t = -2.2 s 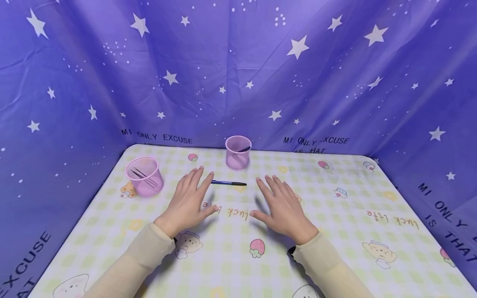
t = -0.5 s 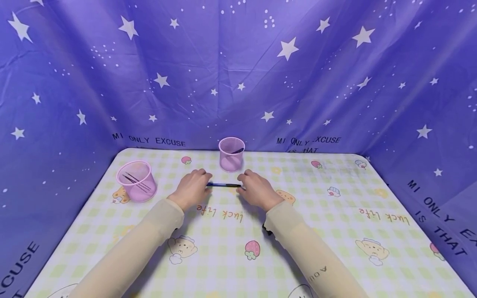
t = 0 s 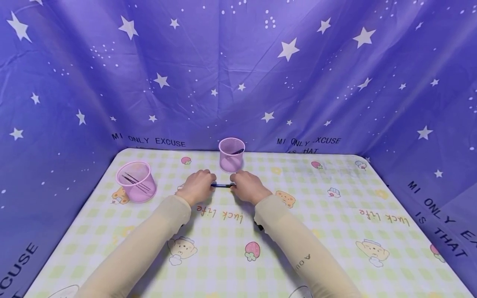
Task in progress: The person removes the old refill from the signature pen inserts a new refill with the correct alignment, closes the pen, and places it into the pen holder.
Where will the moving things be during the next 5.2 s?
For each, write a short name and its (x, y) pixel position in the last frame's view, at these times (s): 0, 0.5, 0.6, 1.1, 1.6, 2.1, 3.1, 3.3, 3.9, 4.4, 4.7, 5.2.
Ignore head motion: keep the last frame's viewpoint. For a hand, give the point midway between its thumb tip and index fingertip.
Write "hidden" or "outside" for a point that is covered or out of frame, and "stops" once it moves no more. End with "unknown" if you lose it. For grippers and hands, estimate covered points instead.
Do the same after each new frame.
blue and black pen: (224, 185) (224, 185) (224, 186) (223, 187) (224, 187) (227, 188) (230, 191) stops
left hand: (218, 186) (219, 187) (219, 187) (218, 187) (219, 187) (221, 187) (227, 193) stops
right hand: (238, 187) (238, 190) (238, 190) (238, 189) (239, 189) (241, 190) (245, 193) stops

